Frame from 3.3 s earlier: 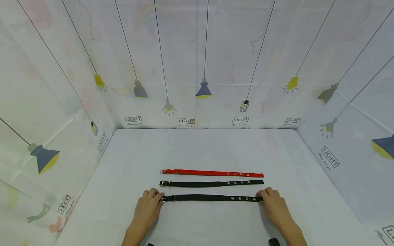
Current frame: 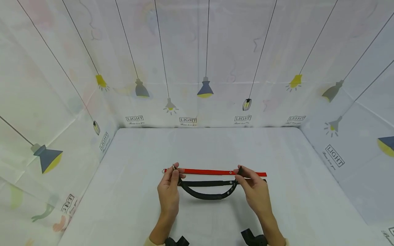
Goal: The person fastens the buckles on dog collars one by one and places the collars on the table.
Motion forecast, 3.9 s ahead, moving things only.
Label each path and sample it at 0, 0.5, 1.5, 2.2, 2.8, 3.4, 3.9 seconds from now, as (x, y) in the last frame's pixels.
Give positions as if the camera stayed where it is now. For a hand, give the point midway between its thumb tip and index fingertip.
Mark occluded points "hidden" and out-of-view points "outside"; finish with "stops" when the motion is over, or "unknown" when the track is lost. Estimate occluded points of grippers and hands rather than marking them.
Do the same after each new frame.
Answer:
black dog collar: (210, 197) (214, 205) (217, 207) (215, 207) (215, 210) (211, 208) (212, 209)
left hand: (183, 166) (198, 169) (209, 170) (213, 173) (211, 173) (198, 165) (201, 166)
right hand: (241, 170) (232, 172) (221, 175) (217, 176) stops

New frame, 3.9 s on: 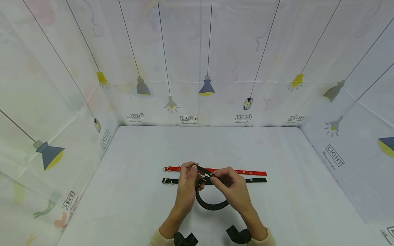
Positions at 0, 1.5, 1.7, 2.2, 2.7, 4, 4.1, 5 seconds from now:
left hand: (202, 164) (218, 175) (217, 175) (217, 175) (218, 176) (212, 172) (211, 171) (200, 166)
right hand: (218, 177) (222, 168) (223, 169) (222, 174) (226, 176) (220, 174) stops

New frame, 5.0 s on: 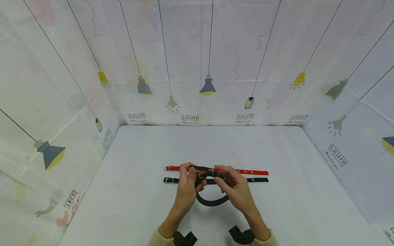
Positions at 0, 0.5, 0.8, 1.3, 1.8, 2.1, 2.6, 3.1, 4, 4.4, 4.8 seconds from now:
left hand: (201, 166) (205, 167) (208, 169) (218, 175) (220, 176) (219, 176) (219, 174) (219, 175) (215, 174) (213, 174) (211, 172)
right hand: (219, 172) (216, 172) (218, 171) (222, 165) (224, 166) (225, 165) (226, 165) (224, 166) (219, 173) stops

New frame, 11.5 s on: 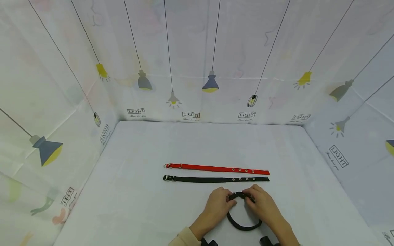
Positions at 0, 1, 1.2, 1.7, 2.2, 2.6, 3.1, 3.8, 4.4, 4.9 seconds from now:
left hand: (238, 197) (186, 180) (182, 179) (180, 177) (178, 180) (174, 181) (171, 173) (162, 163) stops
right hand: (248, 194) (259, 182) (259, 182) (259, 180) (261, 181) (266, 185) (270, 181) (272, 171) stops

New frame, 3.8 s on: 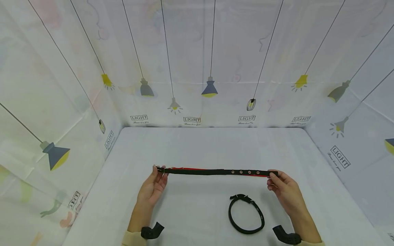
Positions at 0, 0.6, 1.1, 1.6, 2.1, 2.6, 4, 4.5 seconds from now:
black dog collar: (215, 172) (215, 174) (215, 180) (216, 193) (217, 199) (217, 206) (221, 212) (222, 213)
left hand: (163, 165) (163, 165) (164, 166) (169, 165) (177, 163) (189, 164) (205, 169) (211, 172)
right hand: (271, 172) (272, 169) (271, 169) (265, 167) (255, 164) (246, 165) (230, 173) (227, 176)

